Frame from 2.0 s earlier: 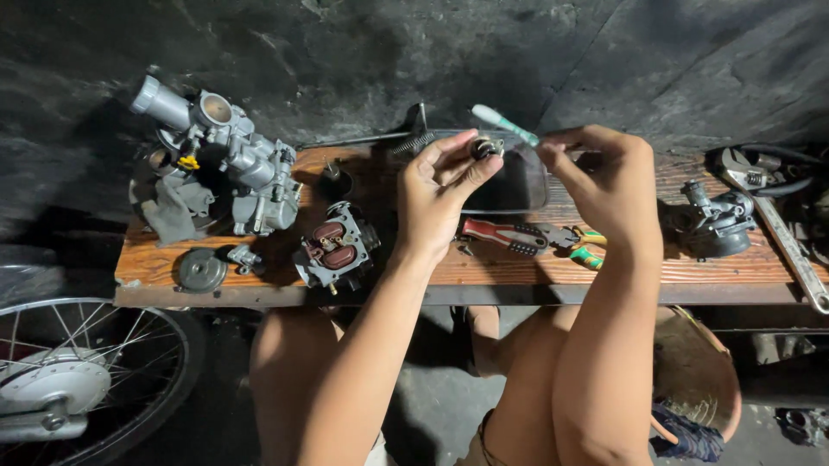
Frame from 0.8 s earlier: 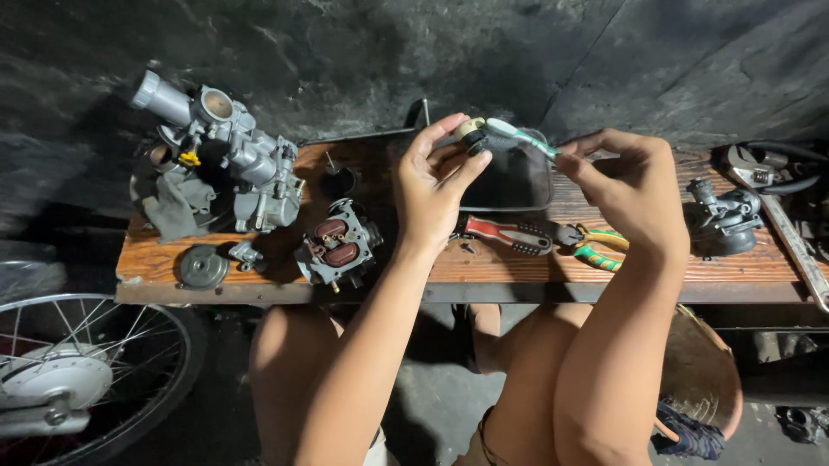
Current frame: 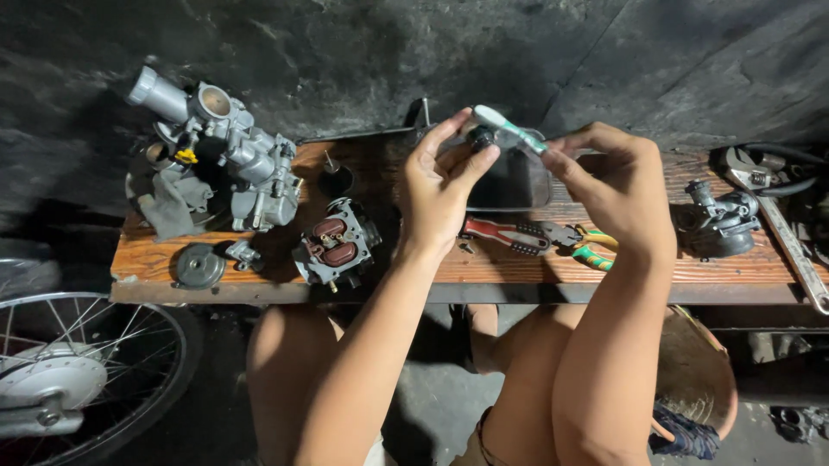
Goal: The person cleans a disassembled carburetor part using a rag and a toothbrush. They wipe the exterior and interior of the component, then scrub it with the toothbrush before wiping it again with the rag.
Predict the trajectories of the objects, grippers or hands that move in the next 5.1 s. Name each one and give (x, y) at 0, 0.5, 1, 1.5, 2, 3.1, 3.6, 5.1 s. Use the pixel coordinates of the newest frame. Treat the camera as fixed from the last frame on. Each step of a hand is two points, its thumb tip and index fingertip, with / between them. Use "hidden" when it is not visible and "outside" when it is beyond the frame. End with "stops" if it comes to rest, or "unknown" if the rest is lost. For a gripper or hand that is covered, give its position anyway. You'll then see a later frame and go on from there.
green and white toothbrush: (526, 137) (531, 150) (545, 176) (562, 141) (534, 141) (534, 198) stops
black and cream cylindrical carburetor part: (478, 136) (465, 115) (483, 131) (481, 124) (481, 126) (491, 136) (486, 148) (339, 179)
gray rag: (174, 201) (174, 201) (174, 201) (174, 201) (174, 201) (174, 201) (174, 201) (247, 190)
left hand: (493, 153)/(469, 112) (482, 128)/(450, 99) (497, 153)/(473, 105) (467, 129)/(472, 105) (465, 124)/(472, 121) (492, 142)/(495, 102) (483, 157)/(482, 111) (269, 183)/(255, 161)
right hand: (546, 155)/(551, 160) (558, 169)/(566, 158) (517, 182)/(519, 173) (580, 156)/(589, 163) (553, 154)/(562, 158) (512, 144)/(518, 104) (491, 149)/(496, 143) (330, 197)/(342, 166)

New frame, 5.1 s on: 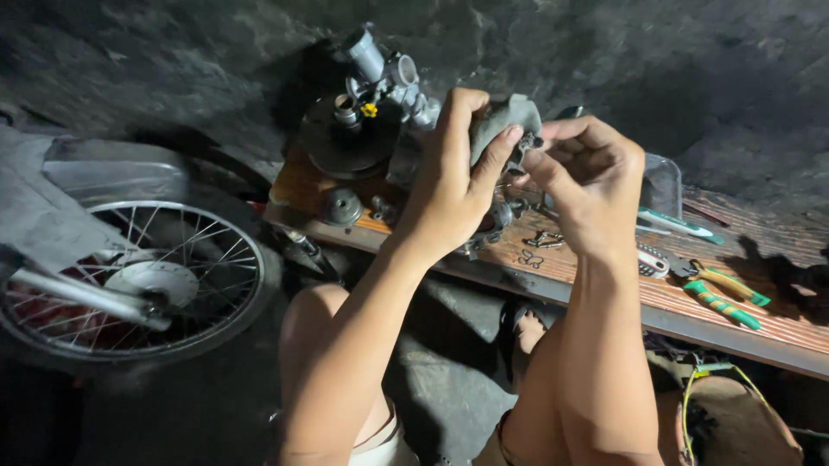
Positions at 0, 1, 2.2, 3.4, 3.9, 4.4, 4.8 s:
black and cream cylindrical carburetor part: (530, 146) (612, 151) (605, 149) (595, 148) (592, 146) (593, 142) (593, 150)
gray rag: (500, 126) (560, 153) (551, 170) (539, 163) stops
left hand: (511, 126)/(494, 109) (587, 159)/(588, 137) (573, 168)/(590, 149) (573, 156)/(573, 144) (564, 157)/(575, 152) (573, 158)/(579, 144) (576, 162)/(579, 148)
right hand: (519, 159)/(533, 137) (624, 157)/(627, 130) (618, 155)/(619, 133) (614, 157)/(613, 131) (601, 152)/(607, 124) (601, 151)/(608, 123) (603, 161)/(608, 135)

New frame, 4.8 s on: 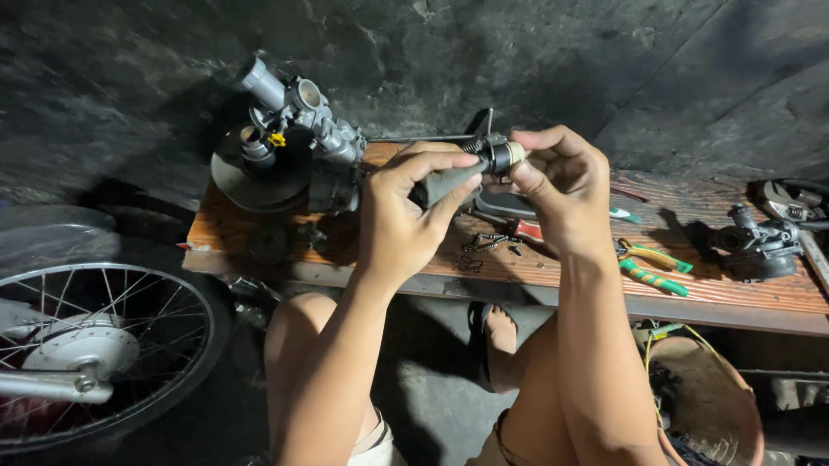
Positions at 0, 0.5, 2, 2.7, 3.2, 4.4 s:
black and cream cylindrical carburetor part: (503, 155) (500, 152) (512, 185) (471, 161) (448, 160) hidden
gray rag: (449, 183) (443, 175) (539, 173) (502, 150) (478, 169) (485, 172)
left hand: (476, 175)/(476, 161) (464, 168)/(465, 146) (521, 204)/(509, 171) (485, 176)/(467, 133) (463, 180)/(433, 137) (458, 193)/(471, 150)
right hand: (512, 165)/(515, 139) (522, 153)/(504, 130) (604, 130)/(585, 110) (496, 169)/(504, 158) (522, 168)/(500, 155) (480, 162)/(476, 153)

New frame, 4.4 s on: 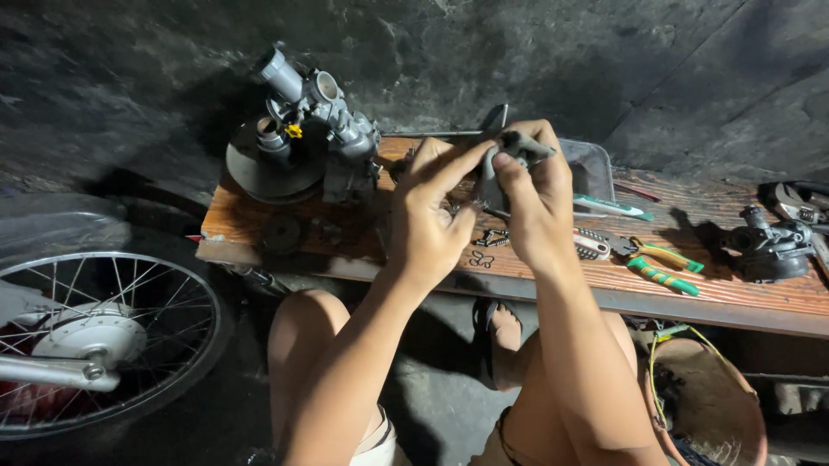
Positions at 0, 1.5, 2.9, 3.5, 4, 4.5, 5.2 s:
black and cream cylindrical carburetor part: hidden (476, 152) (483, 161) (478, 165) (473, 168) (474, 146) (483, 149)
gray rag: (505, 163) (511, 162) (517, 157) (497, 165) (519, 152) (507, 163) (542, 160)
left hand: (478, 184)/(495, 139) (479, 176)/(474, 146) (489, 185)/(486, 139) (474, 182)/(474, 141) (488, 186)/(474, 148) (480, 174)/(468, 135) (467, 166)/(466, 137)
right hand: (501, 153)/(497, 144) (501, 150)/(487, 120) (512, 143)/(506, 111) (474, 160)/(474, 131) (531, 119)/(522, 141) (504, 144)/(486, 110) (534, 135)/(516, 111)

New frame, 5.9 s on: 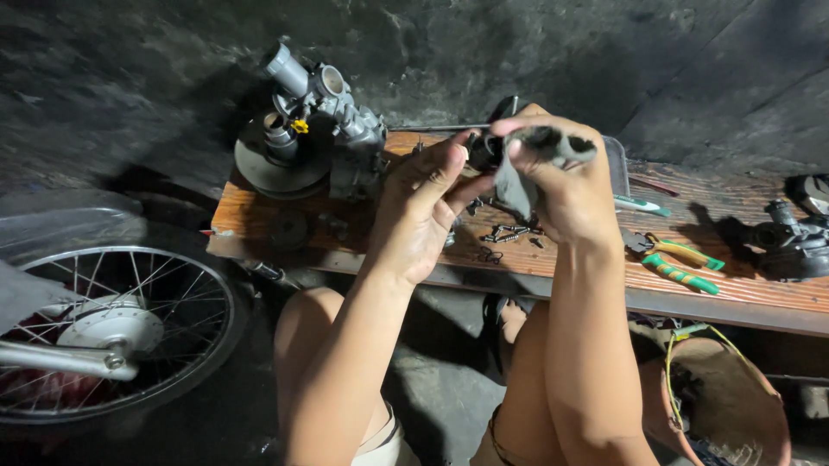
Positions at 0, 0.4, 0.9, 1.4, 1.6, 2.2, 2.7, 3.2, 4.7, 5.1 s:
black and cream cylindrical carburetor part: (482, 151) (365, 145) (212, 136) (214, 156) (232, 156) (256, 186) (346, 157) (427, 163) (451, 184) (477, 187)
gray rag: (534, 160) (477, 152) (353, 125) (318, 159) (305, 158) (293, 164) (282, 169) stops
small gray metal housing: (334, 225) (334, 225) (334, 225) (334, 225) (334, 225) (334, 225) hidden hidden (401, 201) (435, 191)
left hand: (458, 153)/(469, 139) (421, 155)/(420, 131) (195, 151)/(190, 124) (229, 162)/(197, 137) (250, 167)/(209, 138) (284, 187)/(253, 146) (313, 221)/(302, 218) (349, 218)/(321, 224) (404, 212)/(411, 165) (433, 197)/(443, 166)
right hand: (499, 149)/(495, 125) (440, 130)/(446, 123) (332, 150)/(317, 97) (282, 174)/(289, 162) (261, 169)/(255, 160) (256, 181)/(264, 174) (345, 161)/(347, 136) (438, 169)/(434, 145) (452, 204)/(459, 168) (473, 209)/(486, 176)

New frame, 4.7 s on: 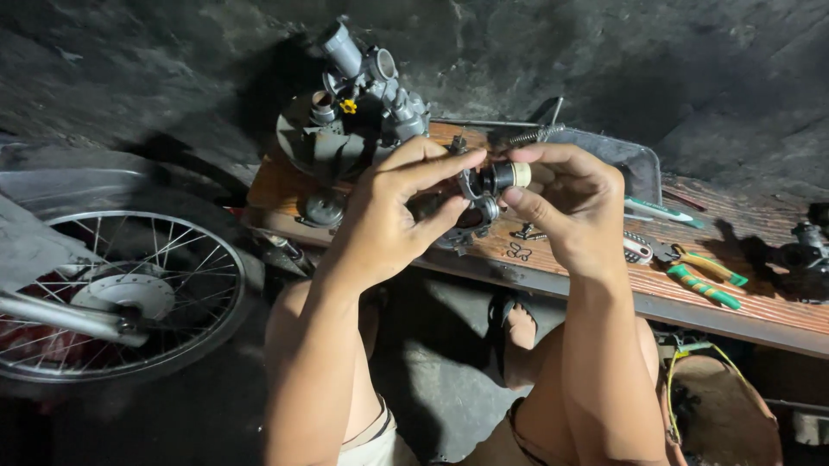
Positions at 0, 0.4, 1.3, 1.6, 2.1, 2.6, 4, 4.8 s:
black and cream cylindrical carburetor part: (508, 175) (533, 180) (551, 175) (548, 176) (545, 168) (558, 175) (599, 96) (617, 100)
small gray metal housing: (469, 184) (501, 178) (521, 172) (518, 174) (516, 164) (529, 168) (582, 83) (605, 86)
left hand: (468, 196)/(482, 149) (497, 184)/(511, 154) (518, 182)/(529, 147) (510, 184)/(524, 150) (519, 184)/(526, 140) (532, 179)/(544, 145) (586, 106)/(615, 39) (602, 109)/(652, 39)
right hand: (507, 194)/(517, 159) (526, 201)/(543, 170) (546, 193)/(557, 155) (549, 190)/(549, 162) (534, 180)/(545, 150) (549, 184)/(555, 158) (590, 100)/(587, 82) (612, 102)/(602, 91)

